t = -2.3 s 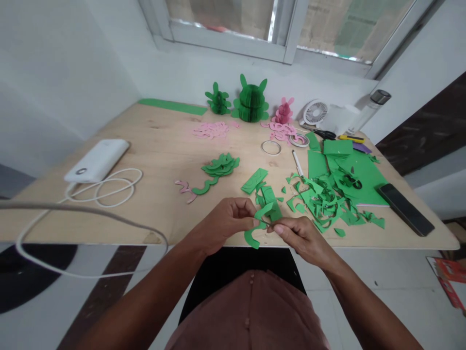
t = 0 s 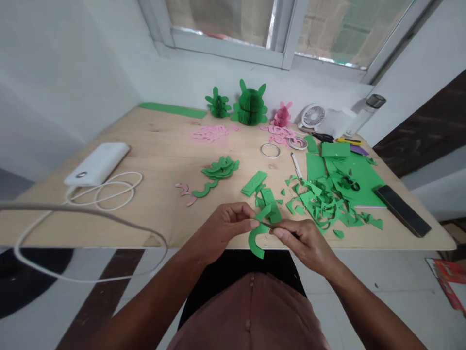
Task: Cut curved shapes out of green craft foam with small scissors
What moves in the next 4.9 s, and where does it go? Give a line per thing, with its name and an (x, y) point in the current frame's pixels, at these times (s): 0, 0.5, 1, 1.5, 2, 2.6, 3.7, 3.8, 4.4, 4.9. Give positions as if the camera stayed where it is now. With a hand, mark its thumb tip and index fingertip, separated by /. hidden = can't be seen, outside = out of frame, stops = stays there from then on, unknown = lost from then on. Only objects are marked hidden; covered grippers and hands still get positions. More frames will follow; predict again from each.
small black thread snips: (269, 226) (268, 226) (282, 221) (282, 211) (269, 238) (278, 227) (264, 223) stops
curved green foam cutout: (258, 229) (258, 232) (260, 230) (261, 231) (253, 227) (252, 213) (252, 207) stops
left hand: (262, 225)/(256, 227) (262, 226)/(253, 228) (262, 226)/(255, 230) (264, 226)/(258, 231) (251, 222)/(253, 239) (252, 222)/(250, 231) (252, 217)/(249, 219) stops
right hand: (273, 232)/(272, 245) (273, 233)/(271, 245) (281, 225)/(275, 233) (265, 217)/(265, 219) (265, 234)/(253, 233) (265, 228)/(262, 231) (262, 229)/(254, 237) (261, 229)/(252, 235) (260, 230)/(252, 237) (260, 229)/(255, 241)

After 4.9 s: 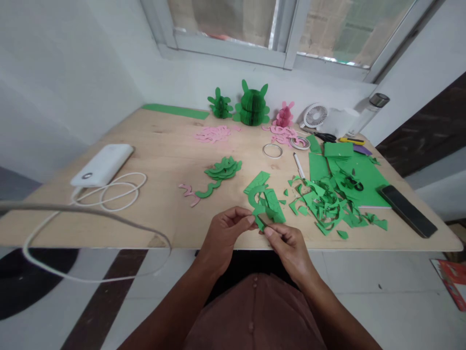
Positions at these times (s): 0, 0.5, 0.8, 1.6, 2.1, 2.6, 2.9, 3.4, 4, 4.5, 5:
small black thread snips: (267, 226) (268, 225) (275, 223) (283, 212) (294, 212) (281, 213) (280, 215) (281, 215) (286, 217) (280, 221) (276, 226)
curved green foam cutout: (257, 210) (257, 209) (255, 208) (257, 207) (262, 212) (263, 217) (263, 216) (261, 214) (265, 217) (262, 224) (257, 218)
left hand: (257, 219)/(255, 222) (258, 219)/(254, 221) (256, 217)/(252, 219) (258, 217)/(254, 220) (261, 221)/(259, 225) (262, 223)/(260, 225) (262, 221)/(261, 225) (260, 219)/(259, 224) (265, 225)/(263, 229) (261, 215)/(257, 216) (256, 207)/(253, 209)
right hand: (264, 229)/(259, 241) (264, 229)/(259, 240) (272, 227)/(265, 236) (269, 214)/(272, 223) (282, 213)/(277, 216) (268, 217)/(269, 226) (266, 222)/(268, 227) (269, 219)/(270, 226) (273, 220)/(271, 227) (266, 225)/(268, 235) (261, 228)/(264, 237)

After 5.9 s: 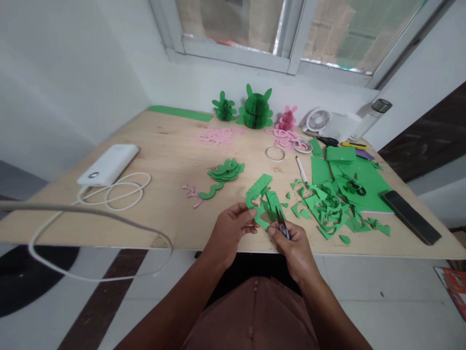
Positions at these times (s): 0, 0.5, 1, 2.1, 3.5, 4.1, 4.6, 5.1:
small black thread snips: (282, 224) (290, 223) (291, 222) (290, 225) (305, 223) (315, 213) (296, 198) (293, 200)
curved green foam cutout: (257, 211) (249, 209) (216, 190) hidden (223, 188) stops
rectangular green foam strip: (275, 205) (275, 205) (275, 205) (275, 205) (281, 208) (277, 191) (272, 187) (267, 189)
left hand: (260, 212)/(257, 210) (253, 219)/(247, 215) (212, 201)/(215, 185) (227, 196)/(229, 194) (273, 206)/(279, 204) (267, 194)/(274, 192) (270, 192)/(270, 193) (263, 195)/(265, 197)
right hand: (268, 229)/(270, 236) (276, 224)/(275, 231) (278, 223)/(277, 230) (279, 226)/(278, 234) (292, 224)/(288, 228) (302, 213)/(298, 216) (285, 198)/(283, 200) (283, 200)/(283, 204)

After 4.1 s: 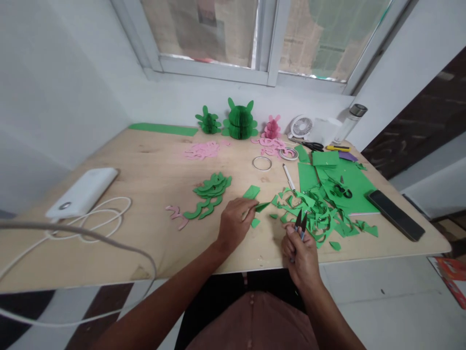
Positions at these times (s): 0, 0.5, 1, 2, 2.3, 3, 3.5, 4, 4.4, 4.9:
small black thread snips: (301, 226) (282, 210) (279, 213) (270, 219) (277, 208) (274, 198) (268, 198) (260, 215) stops
rectangular green foam strip: (261, 207) (255, 204) (250, 207) (253, 211) (250, 221) (242, 201) (233, 200) (233, 192) stops
left hand: (253, 209)/(260, 206) (255, 208)/(256, 209) (248, 212)/(250, 213) (249, 210)/(248, 216) (248, 215)/(246, 222) (233, 208)/(234, 208) (250, 203)/(248, 203) (250, 196)/(248, 199) (253, 197)/(250, 198) (255, 197)/(251, 197)
right hand: (288, 227)/(285, 229) (271, 212)/(270, 213) (269, 215)/(270, 217) (257, 222)/(256, 230) (266, 211)/(264, 218) (262, 199)/(269, 213) (258, 200)/(261, 211) (263, 206)/(254, 221) (263, 204)/(256, 219) (263, 204)/(259, 223)

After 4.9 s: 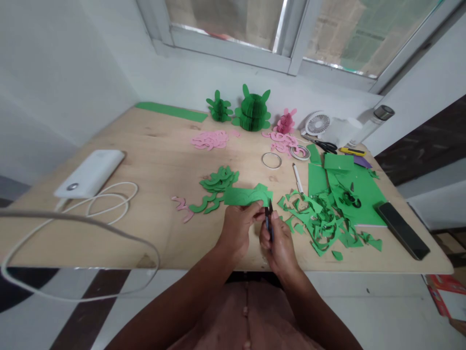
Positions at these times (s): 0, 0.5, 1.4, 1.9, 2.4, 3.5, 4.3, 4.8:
right hand: (274, 212)/(266, 229) (273, 212)/(266, 230) (273, 212)/(267, 234) (273, 213)/(268, 237) (271, 215)/(268, 238) (270, 215)/(266, 240) (270, 216)/(264, 237) (271, 216)/(261, 234)

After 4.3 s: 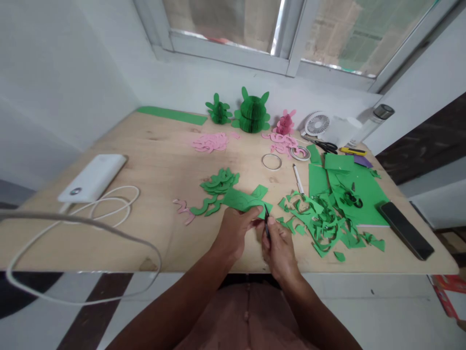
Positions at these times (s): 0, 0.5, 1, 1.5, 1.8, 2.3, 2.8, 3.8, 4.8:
left hand: (267, 208)/(263, 205) (267, 209)/(263, 208) (268, 211)/(262, 215) (266, 211)/(264, 211) (266, 211)/(263, 209) (265, 212)/(263, 208) (264, 214)/(261, 213) (263, 215)/(259, 219) (262, 215)/(257, 220)

